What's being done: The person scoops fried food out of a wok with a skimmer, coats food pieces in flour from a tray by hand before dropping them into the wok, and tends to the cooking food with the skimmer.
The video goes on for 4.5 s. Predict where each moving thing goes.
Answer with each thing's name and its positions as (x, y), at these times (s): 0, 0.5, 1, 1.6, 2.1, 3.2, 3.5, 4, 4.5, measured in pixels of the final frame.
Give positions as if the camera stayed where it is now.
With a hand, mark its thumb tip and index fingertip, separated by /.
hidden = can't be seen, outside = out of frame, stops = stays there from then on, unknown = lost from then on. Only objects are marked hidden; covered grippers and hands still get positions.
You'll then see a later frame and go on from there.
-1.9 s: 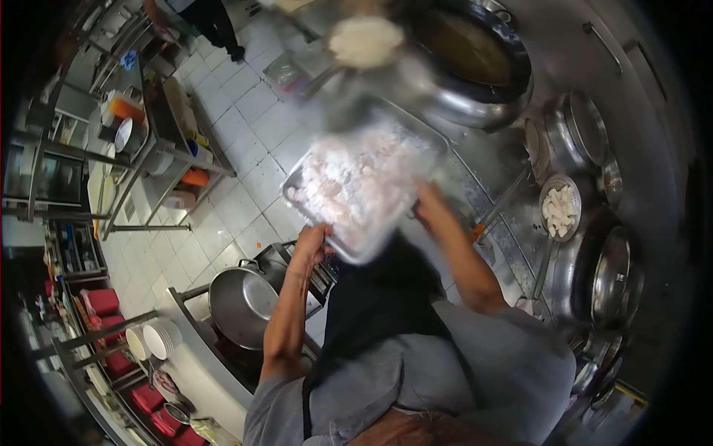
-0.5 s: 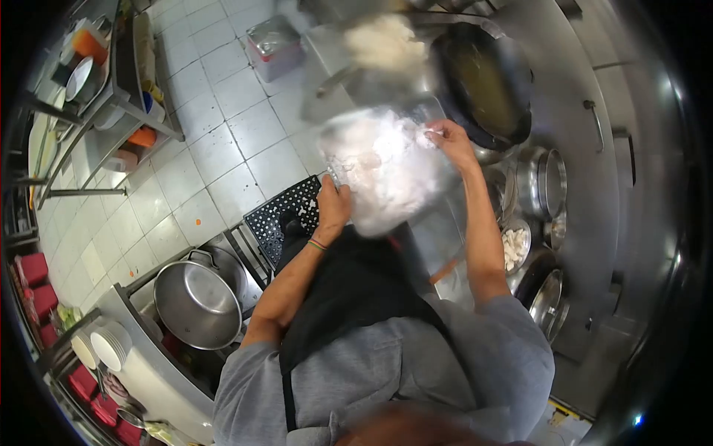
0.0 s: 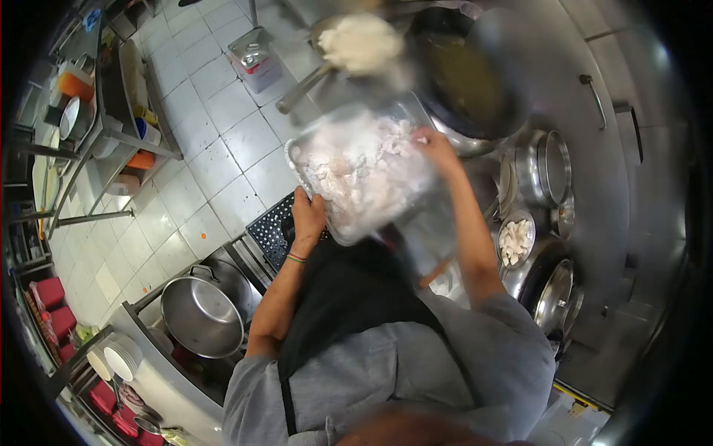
small flour-coated food piece: (408, 139) (473, 86) hidden hidden hidden hidden hidden hidden hidden
long flour-coated food piece: hidden hidden hidden (401, 144) (483, 109) hidden hidden hidden hidden
flour-coated food piece: hidden hidden hidden hidden hidden hidden (349, 141) (482, 73) hidden
right hand: (416, 146)/(412, 139) (487, 83)/(484, 77) (389, 148)/(395, 140) (408, 157)/(412, 137) (488, 108)/(494, 100) (349, 137)/(341, 121) (349, 144)/(351, 133) (483, 71)/(487, 67) (325, 152)/(322, 142)

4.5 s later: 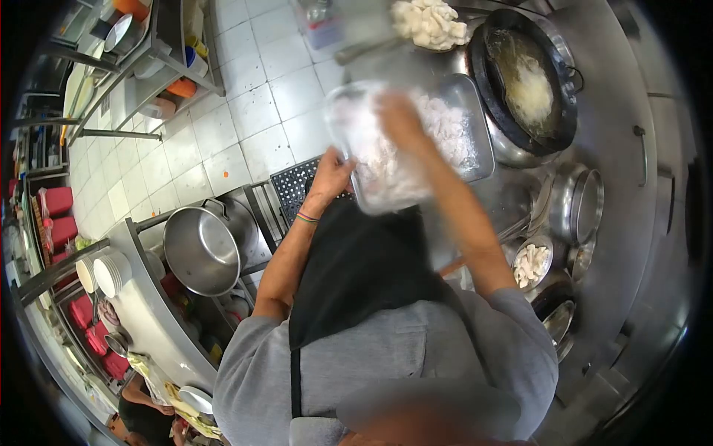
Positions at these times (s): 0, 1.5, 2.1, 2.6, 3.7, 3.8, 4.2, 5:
flour-coated food piece: hidden hidden hidden (465, 132) (540, 60) hidden hidden hidden
right hand: (374, 113)/(372, 103) (540, 120)/(545, 110) (513, 112)/(511, 103) (460, 135)/(464, 131) (540, 58)/(543, 50) (528, 66)/(532, 59) (398, 137)/(410, 121) (454, 118)/(459, 115)

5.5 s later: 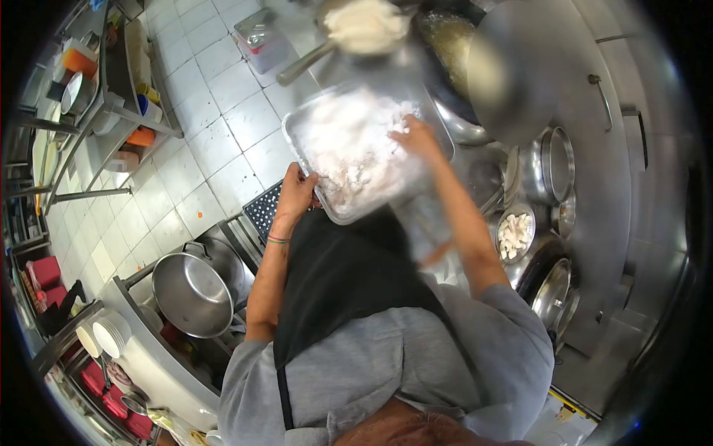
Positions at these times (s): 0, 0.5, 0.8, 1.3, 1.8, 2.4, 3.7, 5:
flour-coated food piece: hidden (409, 137) (513, 88) hidden hidden hidden hidden hidden
flour-coated food piece: hidden hidden hidden hidden hidden hidden (398, 98) (470, 35)
right hand: (395, 134)/(405, 122) (410, 141)/(413, 131) (512, 87)/(520, 83) (450, 102)/(450, 94) (408, 136)/(396, 123) (400, 157)/(389, 141) (396, 100)/(395, 88) (479, 34)/(477, 25)

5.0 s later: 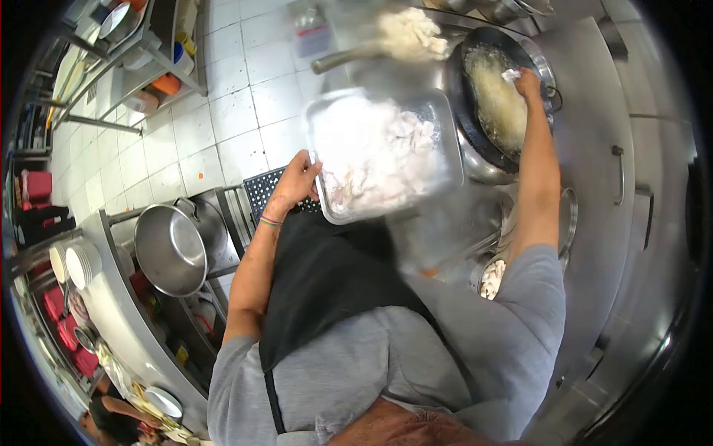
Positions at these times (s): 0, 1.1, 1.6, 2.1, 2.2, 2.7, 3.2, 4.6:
flour-coated food piece: hidden hidden hidden (514, 95) (501, 101) hidden hidden hidden
right hand: (518, 77)/(519, 69) (398, 155)/(401, 139) (369, 152)/(377, 139) (512, 99)/(525, 91) (499, 107)/(505, 98) (359, 174)/(365, 163) (394, 152)/(394, 136) (452, 144)/(450, 132)

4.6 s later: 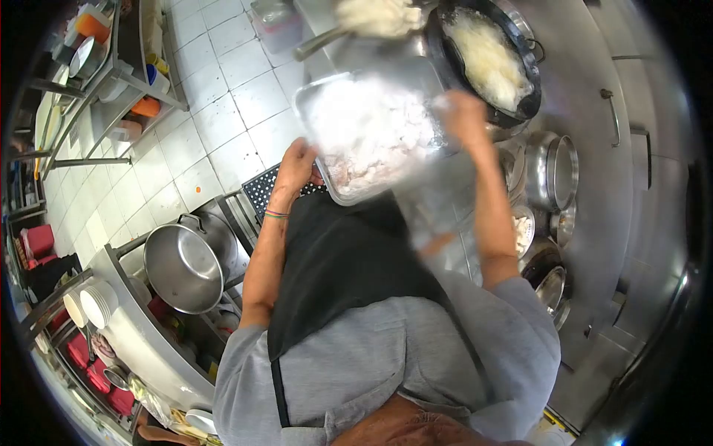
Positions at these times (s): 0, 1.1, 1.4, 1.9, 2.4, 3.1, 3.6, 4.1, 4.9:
flour-coated food piece: hidden hidden (428, 96) (511, 57) (495, 8) hidden hidden hidden hidden
right hand: (447, 106)/(443, 94) (374, 90)/(392, 79) (423, 100)/(427, 93) (515, 55)/(521, 46) (491, 10)/(494, 4) (386, 82)/(394, 76) (379, 98)/(387, 86) (399, 123)/(406, 108) (520, 39)/(522, 31)

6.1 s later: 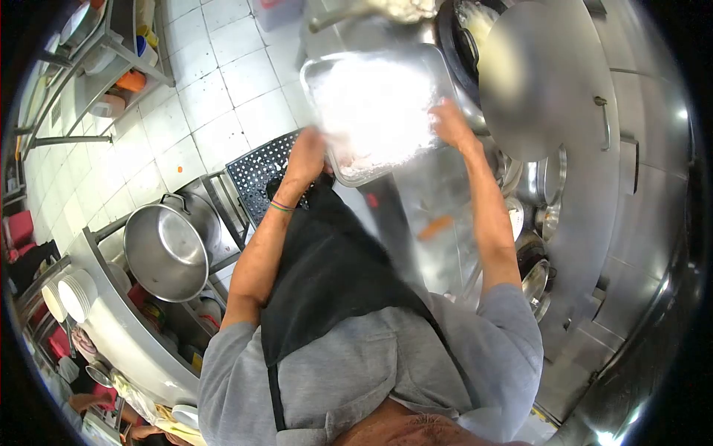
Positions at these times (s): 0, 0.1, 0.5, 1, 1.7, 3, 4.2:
flour-coated food piece: hidden hidden (442, 111) (524, 64) hidden hidden hidden
right hand: (432, 123)/(428, 112) (428, 130)/(425, 115) (439, 120)/(444, 105) (529, 75)/(535, 68) (450, 82)/(452, 72) (420, 125)/(422, 112) (385, 138)/(386, 126)

